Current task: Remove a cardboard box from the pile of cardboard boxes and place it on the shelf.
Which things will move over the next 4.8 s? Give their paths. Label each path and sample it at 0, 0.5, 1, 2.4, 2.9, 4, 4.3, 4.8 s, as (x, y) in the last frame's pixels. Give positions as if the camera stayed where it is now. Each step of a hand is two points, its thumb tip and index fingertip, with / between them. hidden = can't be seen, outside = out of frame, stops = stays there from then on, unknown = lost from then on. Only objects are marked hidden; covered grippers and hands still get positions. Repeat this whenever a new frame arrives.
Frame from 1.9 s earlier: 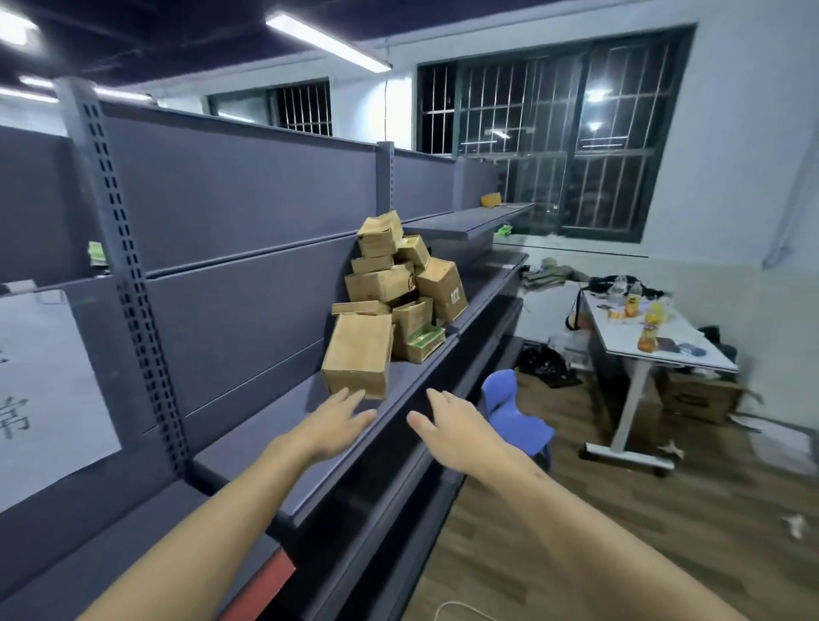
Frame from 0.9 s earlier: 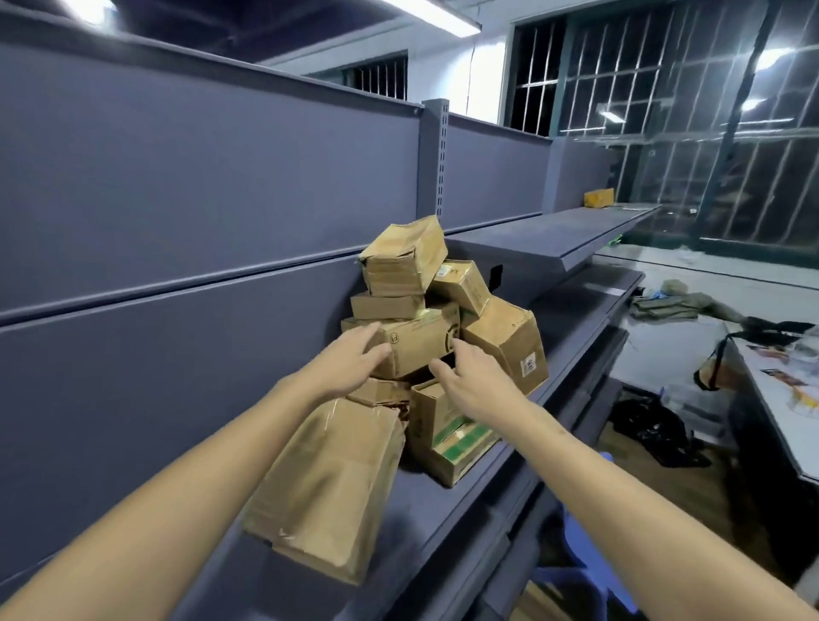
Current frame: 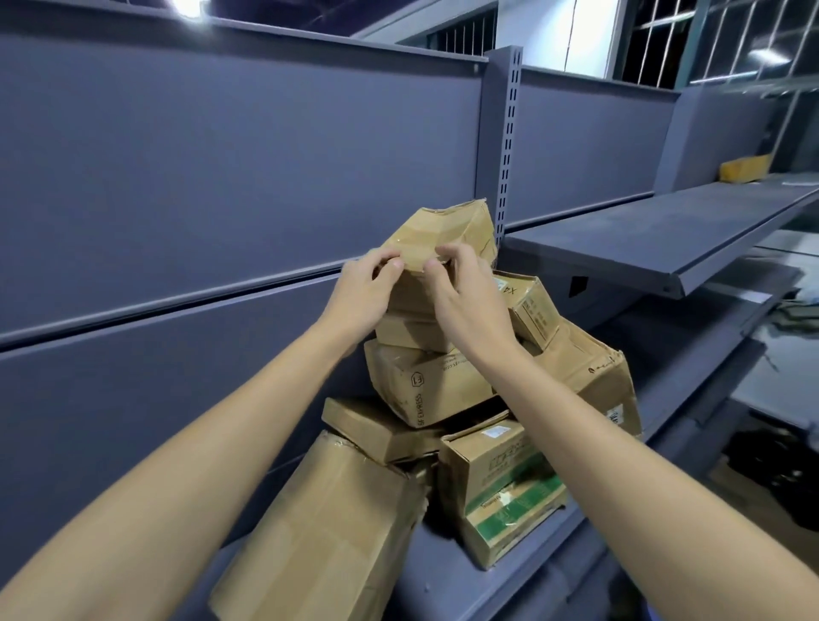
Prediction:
small worn cardboard box with purple-edged sticker: (442, 251) outside outside hidden hidden hidden hidden hidden
left hand: (397, 259)/(403, 249) outside unknown
right hand: (431, 256)/(434, 245) outside/(267, 605) outside unknown

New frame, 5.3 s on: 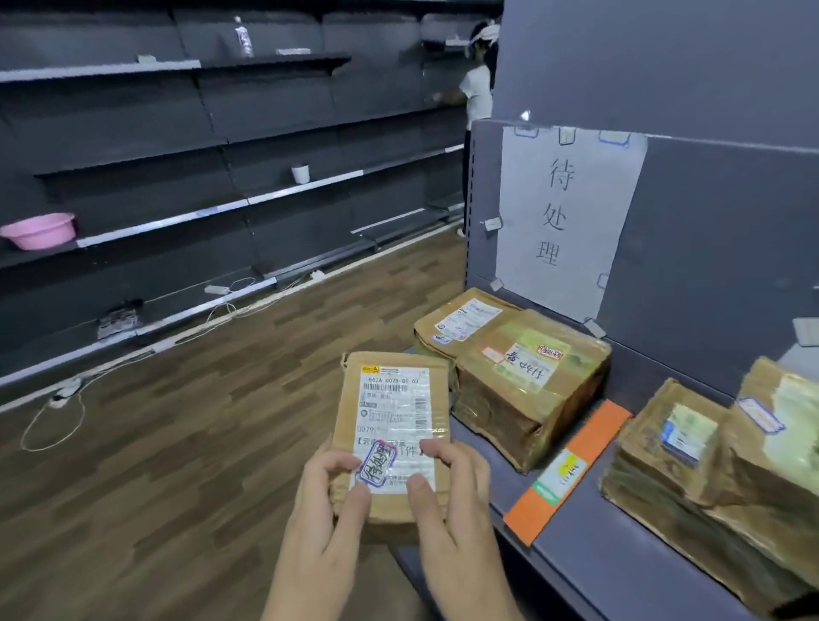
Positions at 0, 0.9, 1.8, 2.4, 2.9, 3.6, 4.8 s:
small worn cardboard box with purple-edged sticker: (390, 438) (474, 298) (472, 286) stops
left hand: (368, 490)/(369, 462) (439, 284)/(449, 265) (588, 289)/(616, 259) unknown
right hand: (411, 472)/(410, 453) (467, 291)/(482, 285) (596, 299)/(654, 304) unknown

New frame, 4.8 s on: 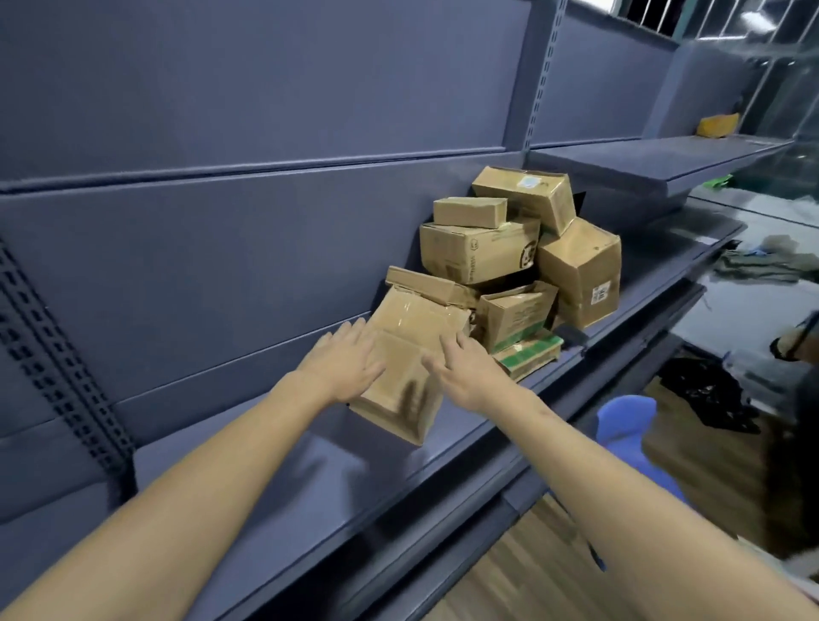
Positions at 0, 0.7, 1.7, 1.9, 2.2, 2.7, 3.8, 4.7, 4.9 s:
large plain cardboard box with red-edged sticker: (408, 362) (398, 368) (389, 406) (395, 373) (391, 335) (402, 342) hidden hidden hidden
left hand: (384, 355)/(373, 321) (373, 360)/(359, 329) (344, 344)/(323, 330) (325, 316)/(322, 332) (343, 353)/(312, 319) (362, 354)/(350, 355) unknown
right hand: (424, 352)/(443, 341) (416, 369)/(450, 330) (441, 342)/(438, 320) (478, 314)/(454, 330) (457, 359)/(475, 297) (480, 344)/(480, 350) unknown

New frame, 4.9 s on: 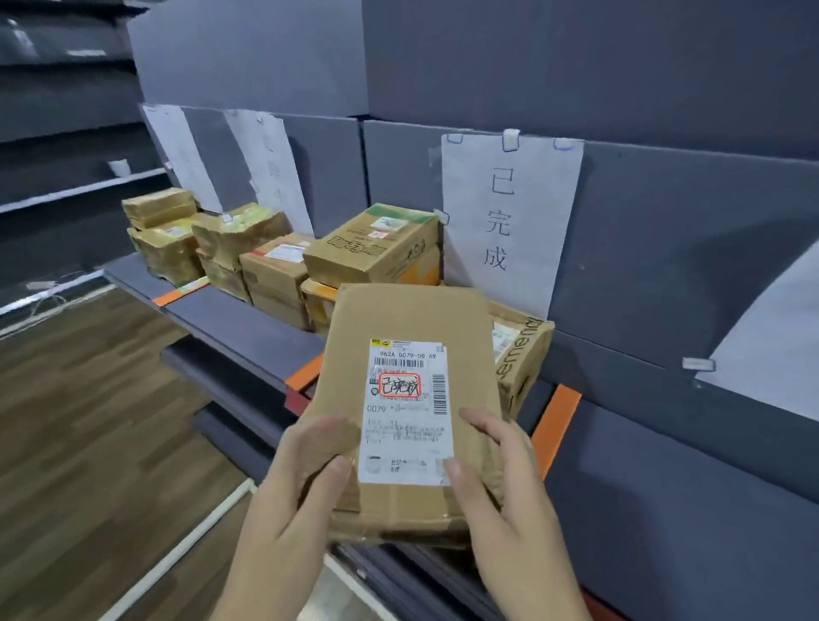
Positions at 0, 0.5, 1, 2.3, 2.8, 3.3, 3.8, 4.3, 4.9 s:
large plain cardboard box with red-edged sticker: (404, 410) (439, 311) (438, 314) (467, 305) (490, 317) (486, 297) (488, 294) (502, 300) (502, 300)
left hand: (345, 461)/(367, 430) (376, 302)/(392, 279) (383, 298)/(398, 277) (418, 294)/(433, 287) (435, 251)/(452, 253) (423, 275)/(429, 266) (428, 275)/(437, 257) (472, 245)/(489, 223) outside
right hand: (451, 461)/(458, 416) (445, 333)/(462, 300) (442, 322)/(465, 296) (432, 329)/(473, 315) (491, 327)/(523, 314) (531, 298)/(553, 276) (546, 280)/(556, 270) (579, 278)/(611, 272) outside

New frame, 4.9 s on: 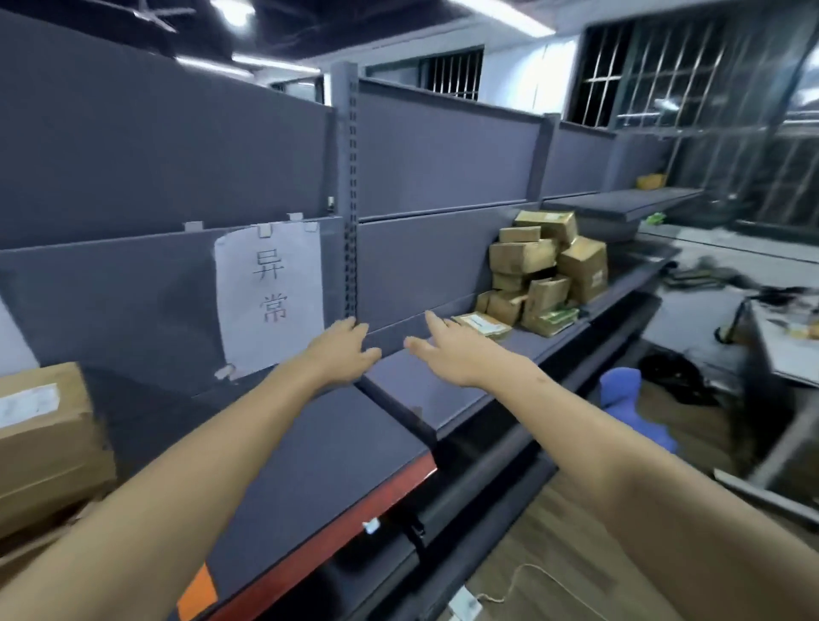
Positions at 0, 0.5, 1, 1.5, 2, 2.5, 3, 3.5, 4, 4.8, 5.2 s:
flat cardboard box with blue-edged sticker: (481, 325) (481, 325) (481, 325) (481, 325) (483, 331) (478, 310) (507, 360) (496, 463) (241, 567) outside outside
left hand: (378, 346)/(362, 328) (559, 350)/(542, 333) (575, 323)/(563, 315) (487, 323)/(475, 318) (491, 323)/(481, 322) (494, 301)/(486, 294) (551, 359)/(528, 343) (557, 465)/(535, 459) (314, 572)/(224, 618) outside outside
right hand: (404, 336)/(427, 311) (612, 336)/(624, 333) (620, 309)/(629, 322) (520, 314)/(516, 318) (505, 318)/(501, 316) (503, 297)/(494, 293) (532, 342)/(517, 331) (514, 431)/(487, 404) (277, 511)/(247, 490) outside outside

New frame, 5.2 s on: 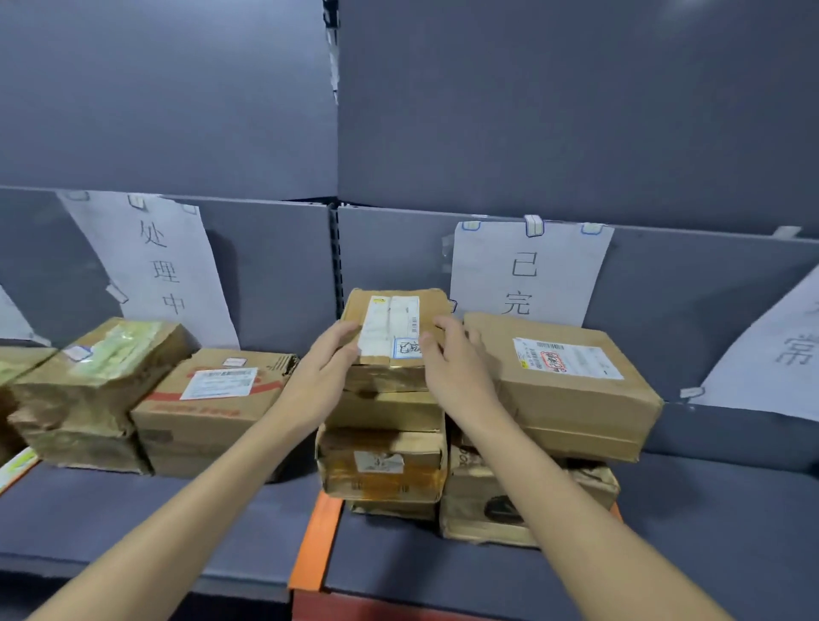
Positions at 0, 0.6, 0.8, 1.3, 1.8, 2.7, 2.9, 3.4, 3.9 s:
left hand: (353, 337)/(361, 316) (364, 312)/(369, 304) (371, 305)/(365, 278) (685, 402)/(650, 337) outside outside outside outside outside
right hand: (428, 327)/(430, 313) (413, 317)/(427, 305) (433, 313)/(445, 309) (728, 425)/(753, 366) outside unknown

